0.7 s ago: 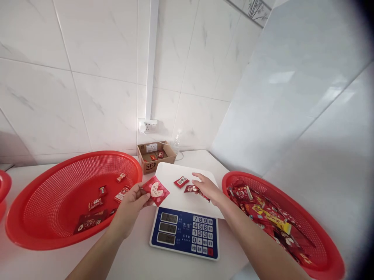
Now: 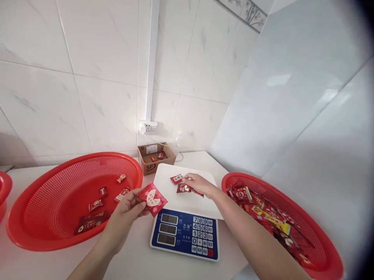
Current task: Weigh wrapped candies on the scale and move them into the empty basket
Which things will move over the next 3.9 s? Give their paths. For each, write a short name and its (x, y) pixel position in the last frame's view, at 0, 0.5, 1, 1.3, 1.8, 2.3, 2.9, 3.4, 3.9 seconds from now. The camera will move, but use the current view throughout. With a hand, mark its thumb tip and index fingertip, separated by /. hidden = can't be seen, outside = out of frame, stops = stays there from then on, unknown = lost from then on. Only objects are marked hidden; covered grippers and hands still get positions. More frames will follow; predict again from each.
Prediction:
pink square candy packet with white heart: (153, 199) (157, 200) (157, 202) (160, 203) (170, 203) (174, 192) stops
maroon wrapped candy: (184, 188) (190, 190) (191, 182) stops
left hand: (146, 197)/(147, 190) (149, 200)/(151, 192) (150, 202)/(152, 193) (153, 203)/(154, 195) (167, 205)/(167, 201) (160, 199)/(157, 191) (159, 204)/(158, 197) (158, 205)/(157, 198) (162, 207)/(161, 202)
right hand: (182, 180)/(181, 183) (192, 193)/(189, 187) (191, 183)/(190, 183) (196, 181)/(193, 181) (173, 202)/(178, 211) (179, 192)/(180, 199) (177, 201)/(170, 198) (188, 176)/(183, 178) (190, 203)/(188, 199)

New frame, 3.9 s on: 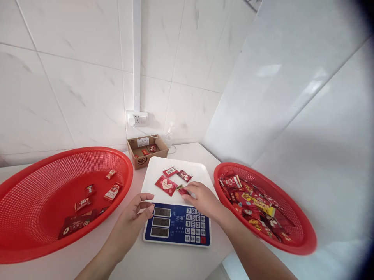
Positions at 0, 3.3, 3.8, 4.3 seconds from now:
right hand: (183, 196)/(181, 192) (178, 180)/(172, 173) (179, 182)/(173, 179) (222, 184)/(216, 177)

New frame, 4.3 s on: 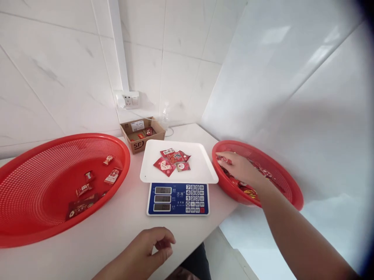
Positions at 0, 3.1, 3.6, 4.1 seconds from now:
right hand: (219, 161)/(214, 155) (187, 167)/(184, 155) (175, 176)/(171, 162) (226, 177)/(226, 165)

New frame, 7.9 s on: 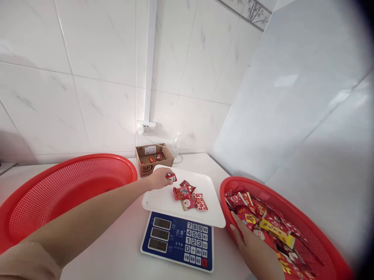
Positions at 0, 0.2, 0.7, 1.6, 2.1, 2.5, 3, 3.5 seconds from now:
red candy with white text label: (171, 177) (157, 172) (106, 210) stops
maroon wrapped candy: (188, 186) (188, 186) (188, 186) (188, 186) (188, 186) (186, 185) (134, 181) (66, 225)
red candy with dark round logo: (182, 192) (182, 192) (182, 192) (151, 176) hidden hidden hidden hidden
large red plastic basket: (70, 198) (70, 198) (70, 198) (70, 198) (68, 205) (68, 209) (69, 208) (72, 204)
left hand: (174, 182)/(173, 178) (160, 177)/(161, 176) (137, 177)/(134, 178) (151, 178)/(154, 168) (118, 225)/(122, 205) (118, 240)/(123, 220) (99, 240)/(124, 220) (117, 233)/(127, 219)
right hand: (235, 224)/(232, 212) (235, 224)/(232, 212) (235, 224)/(233, 212) (234, 224)/(233, 213) (225, 213)/(225, 202) (186, 190)/(183, 183) (148, 177)/(146, 165) (193, 208)/(183, 201)

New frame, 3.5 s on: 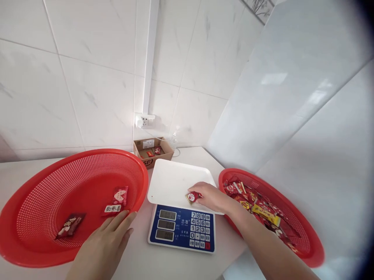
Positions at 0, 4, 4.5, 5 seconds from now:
dark red candy with white print: hidden (237, 186) (232, 174) (181, 186)
dark red candy with white print: hidden hidden (243, 190) (205, 201)
red candy with black cartoon face: hidden hidden (243, 175) (195, 179)
large red plastic basket: (76, 204) (74, 190) stops
right hand: (198, 200)/(187, 193) (241, 188)/(237, 178) (236, 177)/(234, 168) (188, 185)/(186, 175)

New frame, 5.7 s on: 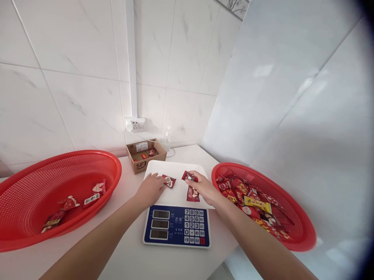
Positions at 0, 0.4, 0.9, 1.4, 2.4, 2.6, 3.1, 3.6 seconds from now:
dark red candy with white print: (168, 181) (167, 180) (167, 180) (167, 180) (167, 180) (165, 179) (171, 173) (171, 173)
dark red candy with white print: (193, 194) (190, 209) (187, 188) (182, 187) (185, 176) (189, 177) stops
red candy with black cartoon face: (189, 177) (179, 188) (163, 191) (141, 212) (142, 217) (140, 218) (150, 220) (162, 230)
left hand: (165, 186)/(169, 186) (174, 190)/(175, 188) (159, 189)/(161, 191) (136, 209)/(141, 209) (137, 215)/(142, 216) (135, 215)/(141, 216) (146, 216)/(151, 217) (159, 225)/(159, 222)
right hand: (184, 180)/(184, 175) (175, 195)/(174, 184) (187, 176)/(183, 172) (187, 191)/(179, 187) (186, 180)/(181, 178) (172, 186)/(166, 183) (173, 192)/(166, 186) (206, 197)/(199, 189)

